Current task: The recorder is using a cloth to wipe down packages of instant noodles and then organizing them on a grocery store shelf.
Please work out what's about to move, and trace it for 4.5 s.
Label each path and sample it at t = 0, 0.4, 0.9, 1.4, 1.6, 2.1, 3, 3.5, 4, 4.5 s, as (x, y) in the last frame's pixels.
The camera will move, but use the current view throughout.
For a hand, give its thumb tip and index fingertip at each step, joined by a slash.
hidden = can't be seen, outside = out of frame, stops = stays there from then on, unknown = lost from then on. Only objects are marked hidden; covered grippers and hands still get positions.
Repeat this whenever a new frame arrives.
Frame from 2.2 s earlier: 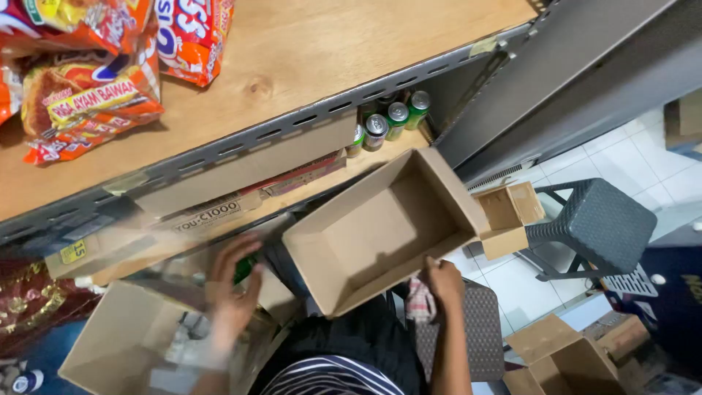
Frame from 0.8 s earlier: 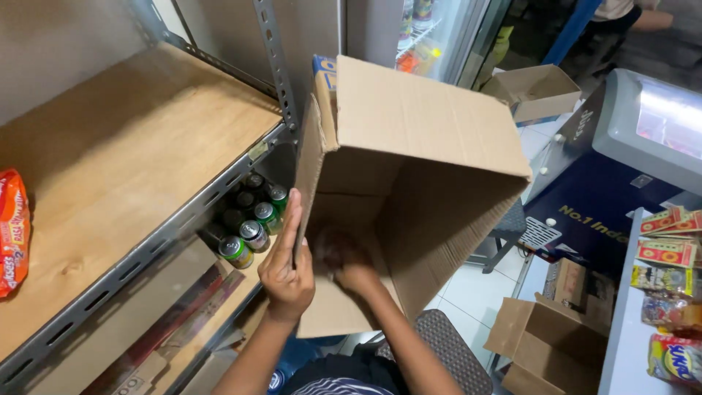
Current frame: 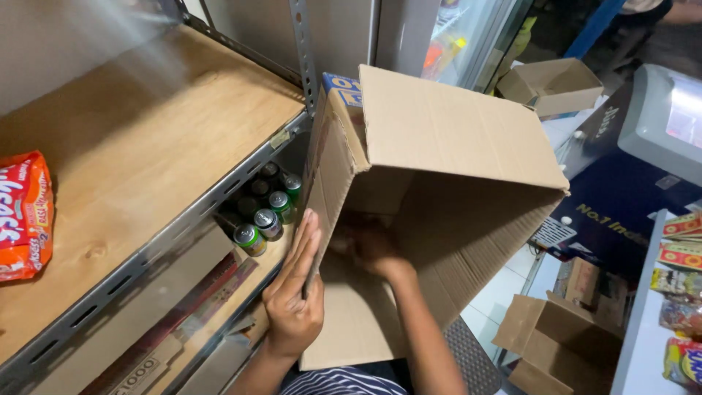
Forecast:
large open cardboard box: (422, 214) (445, 202) (424, 201) (423, 204) (365, 140) (171, 160) (131, 161) (150, 96) (181, 40) outside
red and white checked cloth: (351, 233) (349, 233) (441, 230) (351, 315) (506, 315) (401, 148) hidden hidden (320, 169) (301, 157)
left hand: (310, 271)/(317, 226) (317, 265)/(319, 235) (323, 266)/(338, 236) (276, 268)/(262, 236) (231, 296)/(201, 266) (122, 207)/(65, 178) (99, 207)/outside (99, 141)/(17, 105) (194, 174)/(143, 160) (227, 201)/(165, 154)
right hand: (359, 251)/(347, 238) (332, 237)/(336, 222) (456, 260)/(438, 244) (378, 327)/(363, 299) (470, 344)/(517, 309) (377, 161)/(412, 111) unknown

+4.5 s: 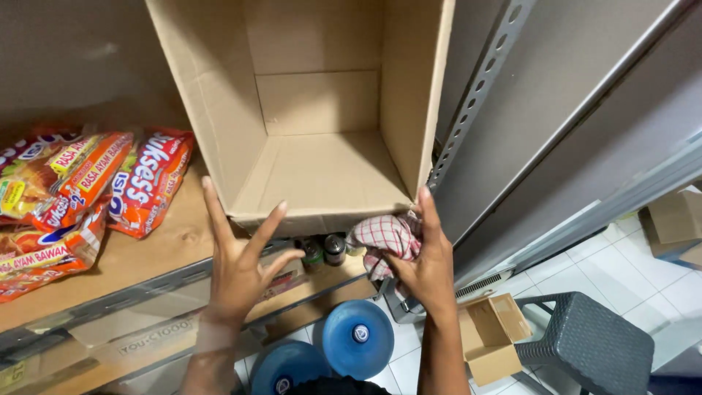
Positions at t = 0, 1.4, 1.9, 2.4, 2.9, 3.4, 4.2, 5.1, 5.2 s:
red and white checked cloth: (384, 241) (392, 280) (346, 318) (382, 298) (338, 295) (351, 297) (318, 361) (403, 337) (420, 318)
orange Sukses's noodle packet: (60, 176) (60, 176) (65, 165) (207, 282) (316, 304) (330, 305) (314, 284) (340, 288) (335, 286)
left hand: (297, 249)/(266, 201) (146, 184)/(117, 155) (104, 158)/(47, 126) (189, 290)/(173, 232) (299, 293)/(313, 268) (311, 290)/(323, 268) (269, 279)/(311, 269) (321, 317)/(328, 268) (321, 309)/(319, 267)
right hand: (382, 245)/(428, 181) (392, 281)/(394, 235) (349, 324)/(342, 276) (376, 303)/(413, 275) (329, 328)/(326, 305) (343, 329)/(342, 300) (312, 387)/(310, 371) (394, 334)/(407, 300) (406, 341)/(425, 307)

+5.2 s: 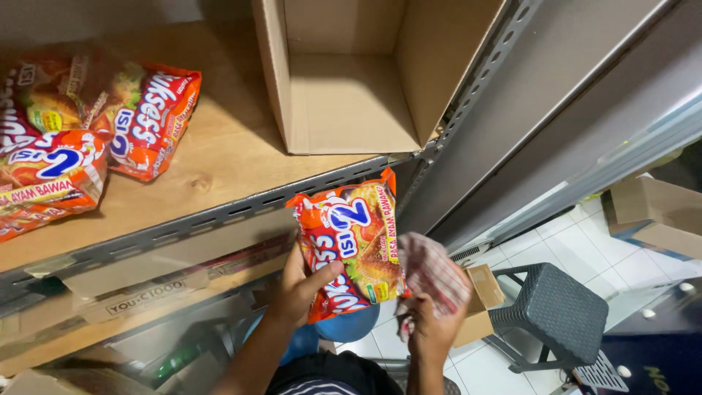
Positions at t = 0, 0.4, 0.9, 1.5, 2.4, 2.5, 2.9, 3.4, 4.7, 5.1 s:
red and white checked cloth: (430, 278) (402, 245) (392, 245) (406, 288) (350, 278) (390, 242) (341, 289) (334, 321) (358, 270) (343, 260)
orange Sukses's noodle packet: (351, 247) (361, 258) (362, 262) (351, 239) (353, 245) (347, 268) (326, 241) (313, 250) (353, 246) (346, 240)
left hand: (338, 269)/(332, 231) (354, 285)/(342, 230) (368, 284)/(353, 229) (313, 232)/(340, 223) (321, 250)/(331, 236) (323, 256)/(332, 235) (288, 244)/(306, 228) (268, 237)/(299, 229) (314, 248)/(339, 238) (321, 254)/(343, 243)
right hand: (419, 298)/(433, 269) (389, 274)/(393, 241) (372, 263)/(385, 238) (393, 317)/(392, 285) (343, 304)/(346, 277) (366, 267)/(380, 238) (337, 314)/(334, 292) (340, 345)/(334, 320) (371, 286)/(369, 258) (343, 292)/(336, 258)

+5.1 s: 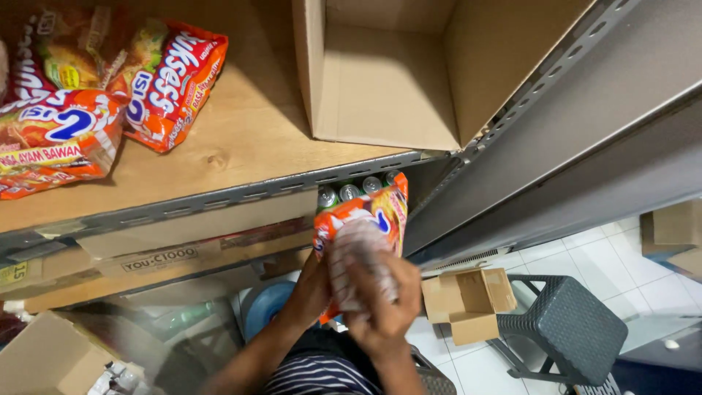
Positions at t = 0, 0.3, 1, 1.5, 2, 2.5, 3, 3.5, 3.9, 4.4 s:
red and white checked cloth: (360, 261) (410, 251) (404, 306) (435, 280) (383, 260) (345, 277) (342, 281) (349, 283) (436, 255) (434, 280)
orange Sukses's noodle packet: (364, 236) (342, 233) (354, 239) (355, 269) (343, 249) (355, 231) (354, 227) (378, 235) (374, 263) (355, 263)
left hand: (335, 246)/(359, 237) (305, 244)/(331, 229) (289, 269)/(312, 237) (277, 238)/(331, 219) (290, 248)/(324, 216) (303, 245)/(335, 221) (293, 241)/(330, 222) (319, 255)/(346, 233) (334, 253)/(364, 237) (287, 227)/(326, 220)
right hand: (354, 294)/(353, 259) (391, 271)/(403, 244) (415, 270)/(405, 262) (422, 277)/(433, 261) (383, 273)/(395, 251) (339, 303)/(345, 272) (329, 316)/(337, 285) (351, 310)/(361, 273) (413, 267)/(432, 248) (430, 266)/(432, 247)

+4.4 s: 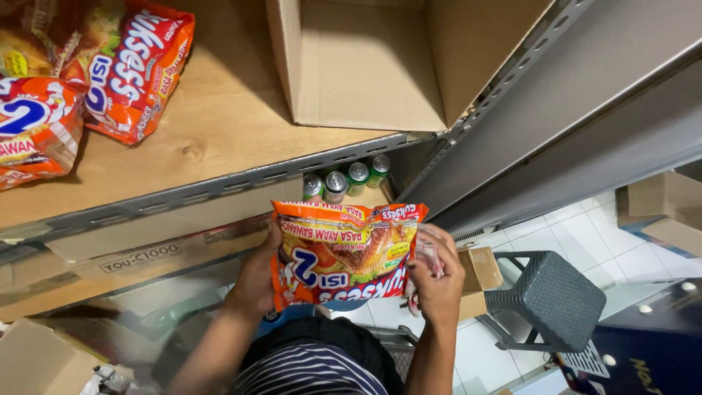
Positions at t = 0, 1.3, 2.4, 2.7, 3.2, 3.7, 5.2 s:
red and white checked cloth: (426, 263) (341, 291) (342, 270) (393, 253) (412, 231) (403, 245) (452, 247)
orange Sukses's noodle packet: (346, 252) (351, 239) (347, 228) (347, 232) (356, 266) (360, 259) (353, 253)
left hand: (273, 221)/(313, 210) (318, 228)/(351, 232) (312, 213)/(351, 218) (314, 218)/(352, 212) (340, 238)/(366, 223) (333, 234)/(353, 211) (304, 236)/(340, 227)
right hand: (421, 250)/(422, 231) (348, 318)/(342, 293) (343, 293)/(347, 266) (373, 271)/(388, 250) (406, 237)/(417, 220) (391, 259)/(400, 241) (434, 259)/(457, 245)

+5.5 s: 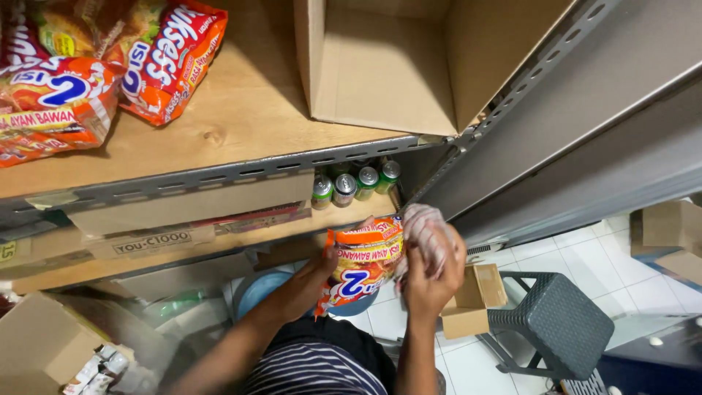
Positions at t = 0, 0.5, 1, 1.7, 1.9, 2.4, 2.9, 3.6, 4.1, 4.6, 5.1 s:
red and white checked cloth: (426, 239) (394, 246) (344, 281) (453, 254) (447, 264) (441, 270) (422, 266) (423, 267) (390, 262) (375, 269) (327, 301)
orange Sukses's noodle packet: (362, 261) (346, 250) (361, 224) (361, 234) (376, 122) (389, 63) (387, 86) (372, 36) (360, 31) stops
orange Sukses's noodle packet: (170, 59) (170, 59) (170, 59) (170, 59) (170, 59) (170, 59) (170, 59) (170, 59) (182, 53) (211, 40) (305, 216)
left hand: (330, 248)/(360, 253) (304, 230)/(342, 225) (294, 234)/(337, 244) (303, 200)/(347, 200) (292, 107)/(347, 90) (370, 72)/(363, 54) (427, 136)/(429, 73) (406, 80)/(412, 28) (215, 68)/outside (244, 72)/outside (233, 208)/(286, 203)
right hand: (408, 251)/(424, 233) (373, 267)/(385, 242) (344, 297)/(341, 281) (445, 258)/(458, 239) (446, 268)/(455, 252) (438, 274)/(447, 256) (418, 273)/(427, 251) (418, 274)/(426, 253) (390, 270)/(395, 247) (371, 279)/(376, 254) (321, 315)/(323, 304)

